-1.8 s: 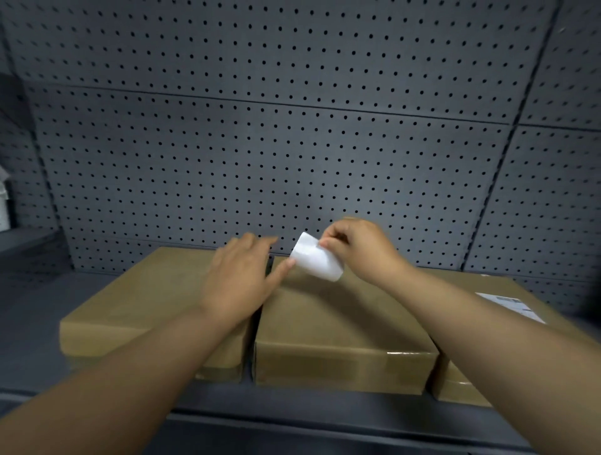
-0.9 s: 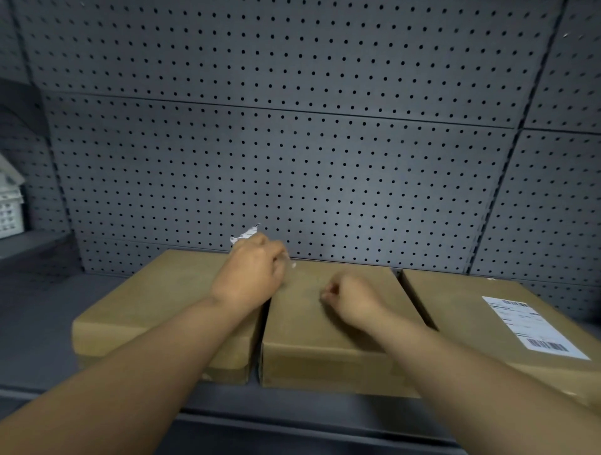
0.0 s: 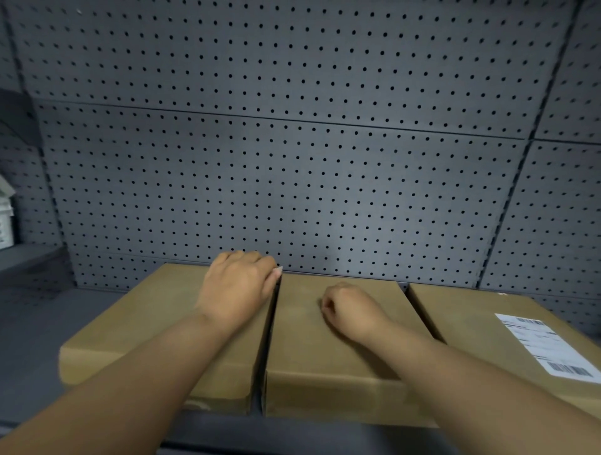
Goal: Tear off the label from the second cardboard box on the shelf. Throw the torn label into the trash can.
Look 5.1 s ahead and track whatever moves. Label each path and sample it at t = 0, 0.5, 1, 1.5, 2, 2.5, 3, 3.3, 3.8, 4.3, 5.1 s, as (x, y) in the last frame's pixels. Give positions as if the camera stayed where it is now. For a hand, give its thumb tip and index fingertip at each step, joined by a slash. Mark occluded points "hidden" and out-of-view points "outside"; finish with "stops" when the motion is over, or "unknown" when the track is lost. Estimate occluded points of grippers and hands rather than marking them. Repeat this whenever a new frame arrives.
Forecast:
white paper label: hidden hidden hidden hidden hidden hidden (564, 232) outside outside hidden hidden
left hand: (278, 263)/(267, 271) (276, 261)/(268, 269) (280, 264)/(270, 273) (284, 268)/(273, 278) (277, 268)/(269, 277) (302, 255)/(294, 264) (582, 204)/(565, 207) outside outside outside outside
right hand: (325, 300)/(322, 302) (312, 298)/(310, 301) (301, 314)/(297, 316) (313, 362)/(312, 366) (345, 306)/(344, 312) (338, 353)/(338, 356) outside outside outside outside outside

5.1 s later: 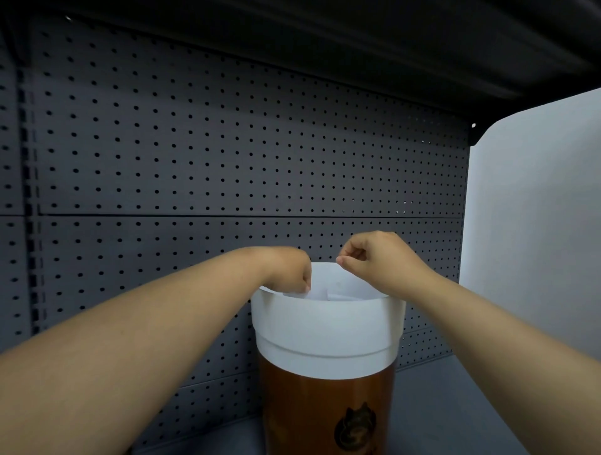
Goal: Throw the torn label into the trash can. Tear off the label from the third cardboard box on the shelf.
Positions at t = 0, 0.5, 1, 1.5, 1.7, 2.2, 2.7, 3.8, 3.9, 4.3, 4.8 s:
left hand: (303, 285)/(303, 291) (315, 281)/(307, 280) (254, 245)/(229, 264) outside outside outside outside outside outside outside outside
right hand: (336, 256)/(340, 265) (335, 256)/(339, 265) (288, 236)/(293, 247) (12, 342)/(30, 350) outside outside (69, 443)/outside (80, 447)/outside (81, 447)/outside outside outside

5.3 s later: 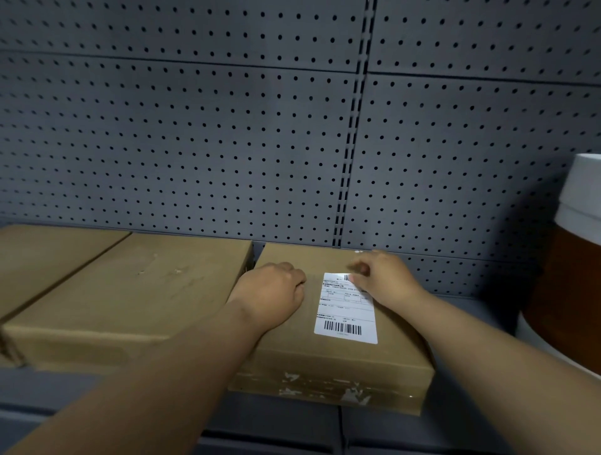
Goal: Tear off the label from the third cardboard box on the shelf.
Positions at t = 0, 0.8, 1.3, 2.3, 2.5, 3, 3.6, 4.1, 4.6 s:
white barcode shipping label: (347, 307) (346, 305) (343, 315) (343, 216) (317, 226) (287, 224) (289, 224) (284, 205) (307, 228)
left hand: (301, 276)/(302, 276) (299, 277)/(301, 276) (300, 277)/(302, 275) (326, 202)/(332, 203) (309, 187)/(308, 219) (282, 218)/(281, 205) (282, 220)/(284, 211) (285, 222)/(290, 213) (293, 219)/(298, 208)
right hand: (350, 272)/(347, 263) (353, 271)/(356, 258) (328, 274)/(328, 278) (367, 197)/(353, 193) (379, 209)/(378, 200) (351, 297)/(351, 300) (327, 315)/(326, 318) (359, 296)/(359, 300) (377, 299)/(376, 303)

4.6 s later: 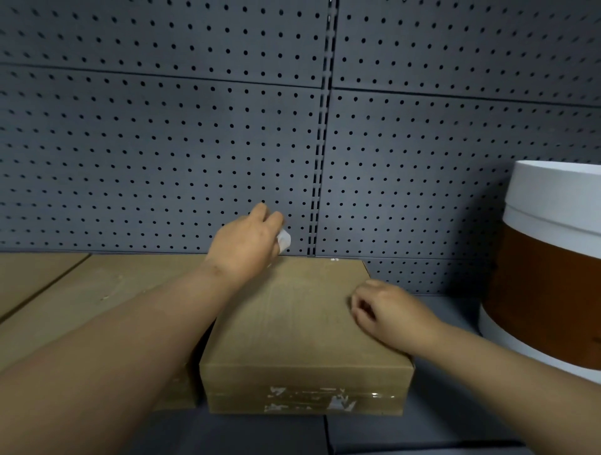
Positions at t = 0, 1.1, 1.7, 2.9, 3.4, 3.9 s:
white barcode shipping label: (283, 240) (258, 251) (255, 263) (257, 265) (256, 252) (243, 252)
left hand: (268, 231)/(272, 219) (240, 234)/(252, 227) (238, 246)/(247, 237) (238, 250)/(254, 237) (241, 241)/(251, 224) (231, 239)/(241, 224)
right hand: (354, 305)/(353, 309) (361, 272)/(353, 282) (287, 323)/(289, 328) (358, 297)/(361, 304) (336, 276)/(340, 285) (326, 287)/(327, 294)

